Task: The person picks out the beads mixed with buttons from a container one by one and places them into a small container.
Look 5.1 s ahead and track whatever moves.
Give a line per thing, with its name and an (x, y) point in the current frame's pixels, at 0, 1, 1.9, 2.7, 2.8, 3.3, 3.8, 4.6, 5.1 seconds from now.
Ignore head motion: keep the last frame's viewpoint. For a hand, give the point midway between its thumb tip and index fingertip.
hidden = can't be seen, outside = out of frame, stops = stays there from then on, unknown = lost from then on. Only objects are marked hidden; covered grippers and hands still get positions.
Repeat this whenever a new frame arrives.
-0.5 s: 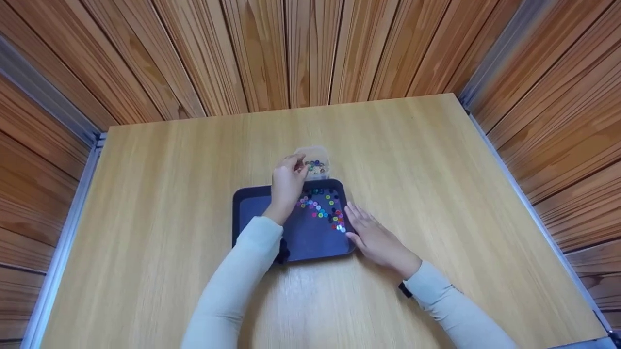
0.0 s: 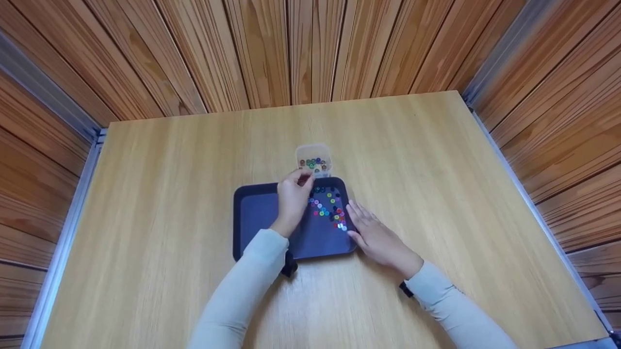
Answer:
small green bead: hidden hidden (313, 187) (313, 159) (314, 158) hidden hidden hidden hidden
left hand: (318, 175) (318, 189) (318, 188) (317, 160) (320, 157) (319, 155) (321, 157) (328, 181) (329, 186)

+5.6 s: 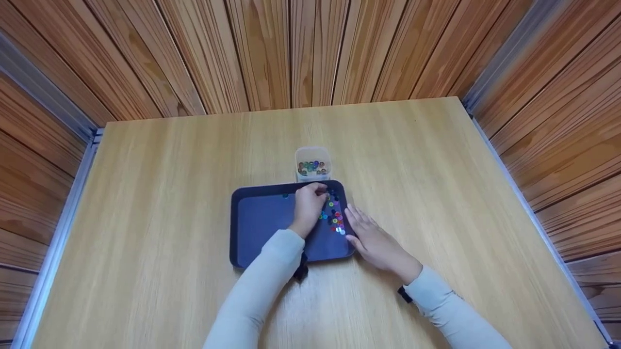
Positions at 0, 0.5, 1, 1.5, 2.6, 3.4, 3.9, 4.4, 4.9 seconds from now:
small teal bead: (326, 192) (327, 193) (319, 172) (316, 147) hidden hidden hidden hidden hidden
left hand: (332, 191) (333, 192) (323, 173) (322, 148) (318, 160) (331, 176) (336, 189) (336, 191) (340, 192)

